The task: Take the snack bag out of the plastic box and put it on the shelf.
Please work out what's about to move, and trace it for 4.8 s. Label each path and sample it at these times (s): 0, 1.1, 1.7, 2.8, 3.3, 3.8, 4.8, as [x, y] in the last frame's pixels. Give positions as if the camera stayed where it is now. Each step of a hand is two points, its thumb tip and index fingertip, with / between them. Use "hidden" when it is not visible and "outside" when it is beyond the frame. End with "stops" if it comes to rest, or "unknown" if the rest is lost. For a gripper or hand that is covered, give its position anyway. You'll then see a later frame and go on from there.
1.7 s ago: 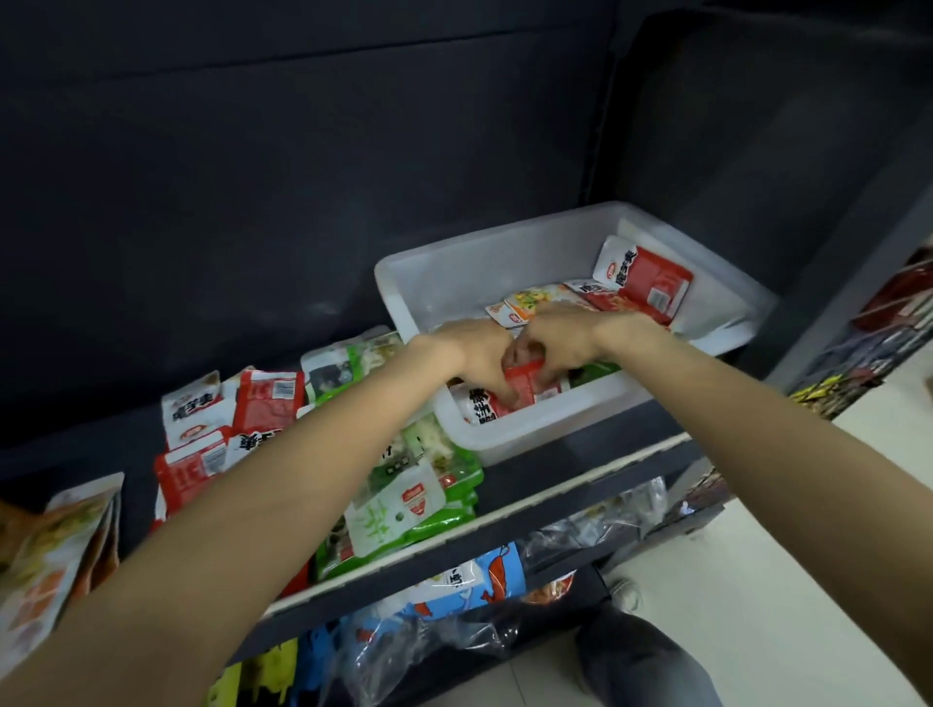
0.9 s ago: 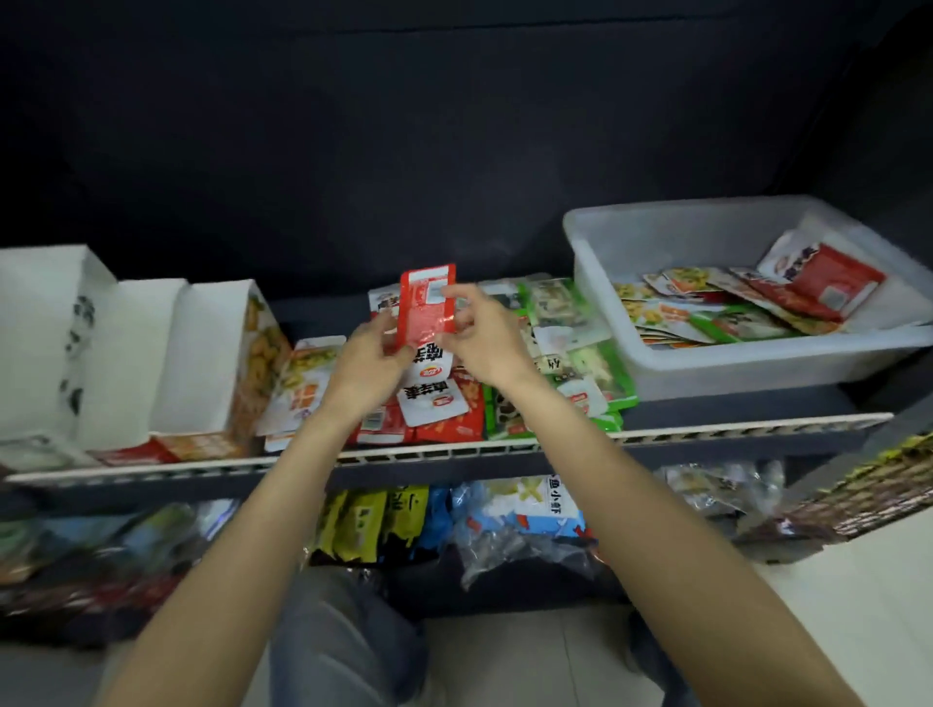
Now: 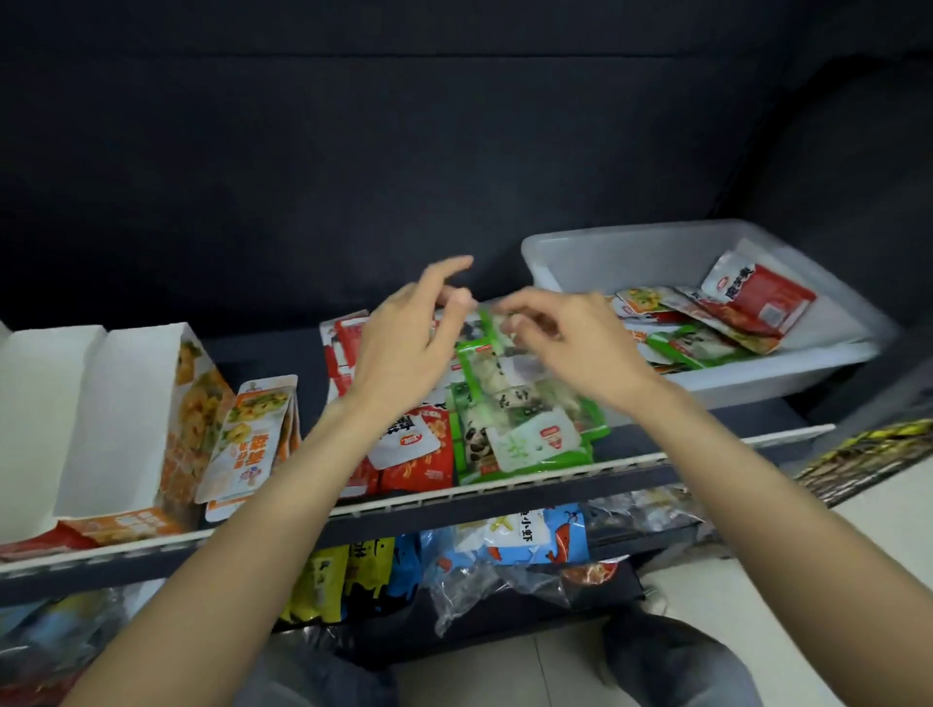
red and white snack packet: [758, 293] [738, 295] [713, 312] [358, 427] [351, 434] stops
red and white snack packet: [725, 312] [725, 312] [725, 312] [725, 312] [700, 310] [677, 308] [377, 371]
left hand: [463, 288]/[469, 259] [725, 305]/[696, 303] [697, 325]/[679, 308] [350, 433]/[334, 398] [576, 312]/[588, 300] [643, 308]/[626, 295] [374, 401]/[354, 371]
right hand: [514, 316]/[491, 307] [750, 297]/[744, 296] [730, 329]/[728, 325] [361, 456]/[375, 410] [639, 324]/[627, 317] [683, 318]/[695, 291] [396, 402]/[397, 366]

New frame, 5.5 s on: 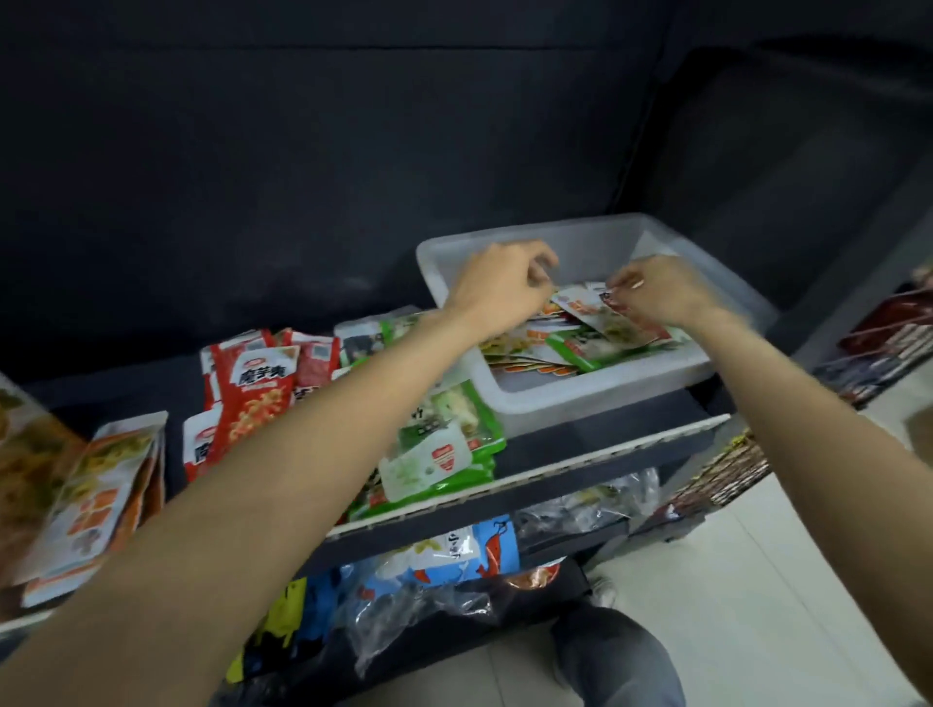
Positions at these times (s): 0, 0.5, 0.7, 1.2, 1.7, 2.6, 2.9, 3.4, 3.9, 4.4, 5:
red and white snack packet: hidden [631, 323] [631, 323] [631, 323] hidden hidden [612, 301] [604, 313] [616, 301] [433, 299] [186, 402]
white and orange snack packet: [598, 311] [596, 281] [577, 248] [210, 410] [86, 473] [109, 473] stops
left hand: [541, 282]/[556, 264] [592, 291]/[583, 301] [574, 284]/[566, 259] [151, 463]/[130, 426] [84, 543]/[68, 523] [553, 310]/[571, 295] [606, 334]/[591, 289] [591, 321]/[579, 299] [585, 303]/[574, 296] [403, 317]/[390, 265] [122, 488]/[112, 445]
right hand: [612, 293]/[607, 290] [610, 289]/[612, 284] [598, 254]/[587, 245] [215, 447]/[234, 366] [103, 458]/[124, 464] [615, 307]/[606, 297] [607, 334]/[614, 312] [617, 301]/[622, 312] [617, 307]/[632, 277] [440, 288]/[467, 271] [204, 395]/[202, 355]

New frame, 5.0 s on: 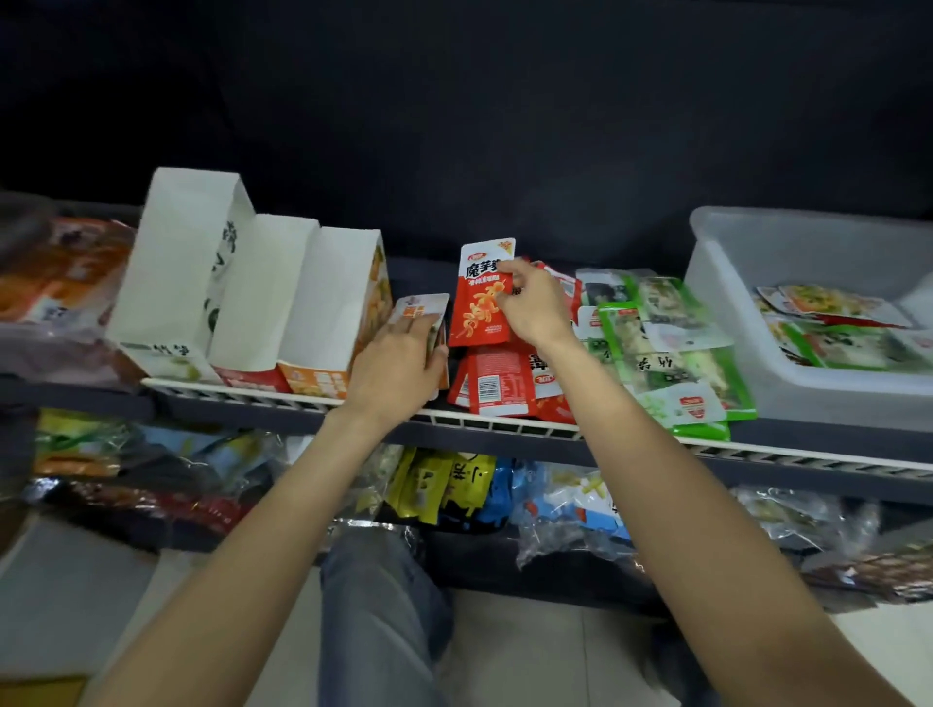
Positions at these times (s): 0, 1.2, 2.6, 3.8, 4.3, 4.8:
red and white snack packet: [483, 293] [554, 318] stops
white and orange snack packet: hidden [749, 325] [410, 319] stops
white and orange snack packet: hidden hidden hidden [754, 324] [847, 236] [518, 281]
left hand: [444, 340]/[436, 308] [779, 325]/[764, 284] [428, 356]/[425, 316] [773, 317]/[754, 273] [771, 317]/[760, 275] [449, 351]/[442, 325]
right hand: [500, 291]/[501, 260] [754, 350]/[749, 297] [424, 317]/[421, 311] [743, 335]/[737, 299] [901, 213]/[873, 225] [536, 275]/[526, 274]

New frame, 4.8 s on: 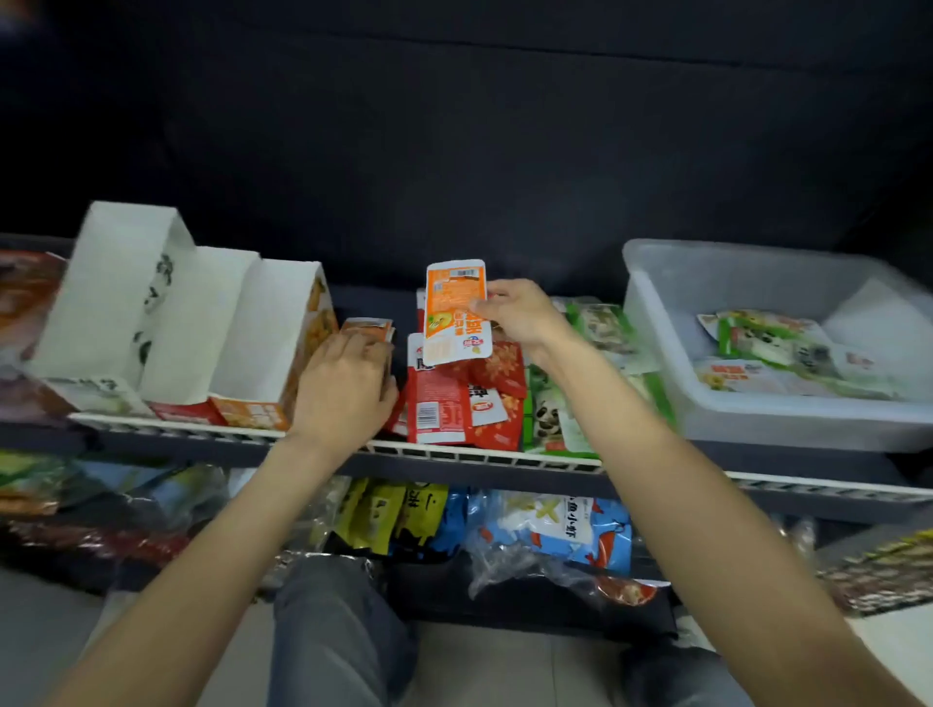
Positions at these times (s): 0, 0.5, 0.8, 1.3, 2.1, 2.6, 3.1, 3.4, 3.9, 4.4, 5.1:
white and orange snack packet: [456, 311] [371, 327] [380, 317] [397, 306] stops
white and orange snack packet: [751, 378] [751, 378] [751, 378] [751, 378] [702, 375] [710, 270] [383, 333] [367, 335] [341, 347] stops
white and orange snack packet: hidden hidden hidden hidden hidden [742, 371] [742, 371] [742, 371] [742, 371] [754, 357] [467, 301]
left hand: [386, 381]/[381, 354] [379, 374]/[371, 357] [373, 371]/[367, 356] [423, 331]/[426, 313] [701, 352]/[681, 301] [668, 279]/[663, 278] [354, 332]/[355, 314] [377, 339]/[382, 314] [742, 322]/[765, 305] [728, 375]/[734, 338] [460, 303]/[434, 257]
right hand: [471, 306]/[464, 304] [396, 324]/[388, 327] [372, 334]/[372, 326] [457, 303]/[446, 285] [705, 401]/[683, 349] [687, 282]/[732, 237] [396, 334]/[388, 317] [405, 330]/[384, 327] [763, 346]/[748, 330] [776, 354]/[785, 329] [476, 317]/[493, 280]

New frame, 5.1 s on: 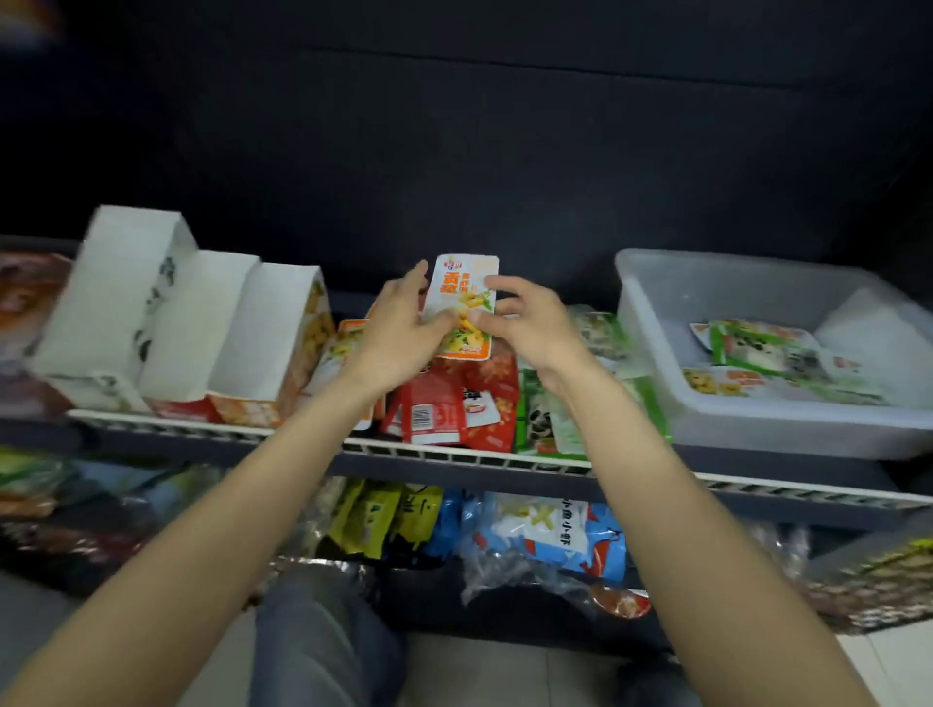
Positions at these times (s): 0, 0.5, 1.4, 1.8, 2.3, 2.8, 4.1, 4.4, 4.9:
white and orange snack packet: [461, 305] [355, 339] [342, 350] stops
white and orange snack packet: [736, 382] [736, 382] [736, 382] [719, 382] [741, 308] [537, 264] [370, 305] stops
left hand: [454, 306]/[429, 262] [364, 374]/[357, 361] [770, 340]/[771, 316] [712, 402]/[706, 366] [760, 331]/[737, 274] [517, 293]/[506, 238] [434, 306]/[442, 287] [669, 320]/[693, 292] [750, 397]/[739, 368]
right hand: [469, 319]/[486, 284] [387, 362]/[369, 339] [771, 363]/[779, 353] [748, 388]/[764, 342] [816, 289]/[815, 288] [534, 300]/[562, 256] [466, 296]/[454, 288] [744, 326]/[714, 316] [787, 378]/[745, 357]

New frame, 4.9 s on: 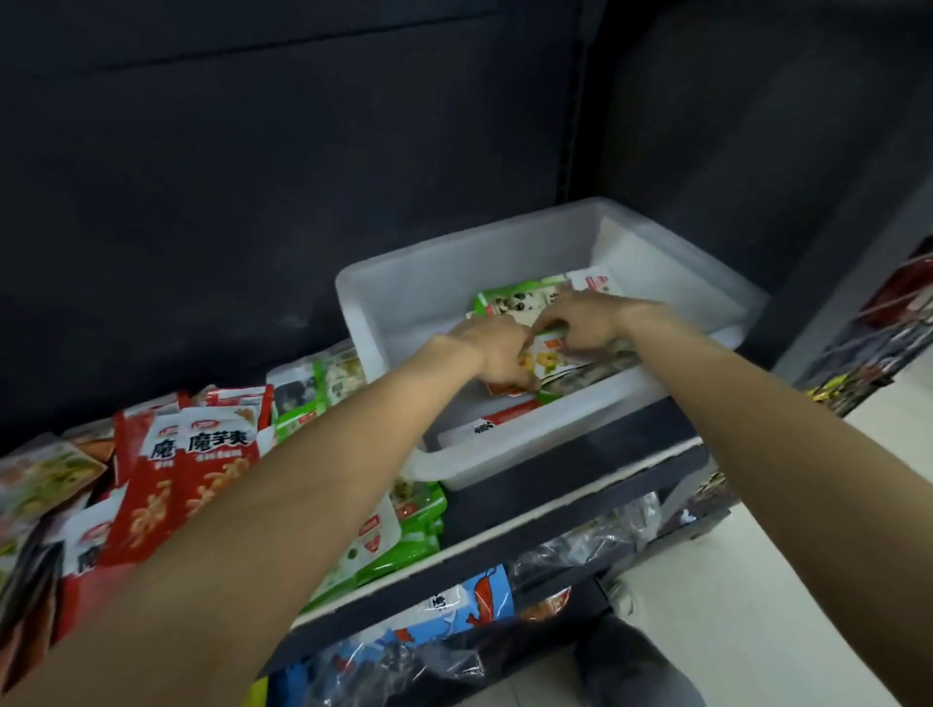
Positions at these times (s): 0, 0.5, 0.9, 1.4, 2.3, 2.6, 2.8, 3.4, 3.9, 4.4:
white and orange snack packet: [539, 360] [512, 347] [354, 348] outside outside stops
white and orange snack packet: hidden hidden [522, 370] [522, 370] [522, 370] [522, 370] [533, 364] [497, 273] [84, 467] outside
left hand: [539, 383]/[524, 349] [504, 377]/[482, 333] [356, 430]/[312, 357] outside [172, 542]/[216, 507] [510, 348]/[518, 320] [527, 382]/[516, 342] [483, 282]/[478, 267] [89, 479]/[66, 435] outside
right hand: [569, 343]/[529, 331] [572, 264]/[553, 249] [355, 378]/[353, 359] outside [307, 400]/[284, 392] [551, 312]/[529, 313] [551, 325]/[530, 320] [514, 262]/[555, 217] [106, 507]/[135, 433] outside

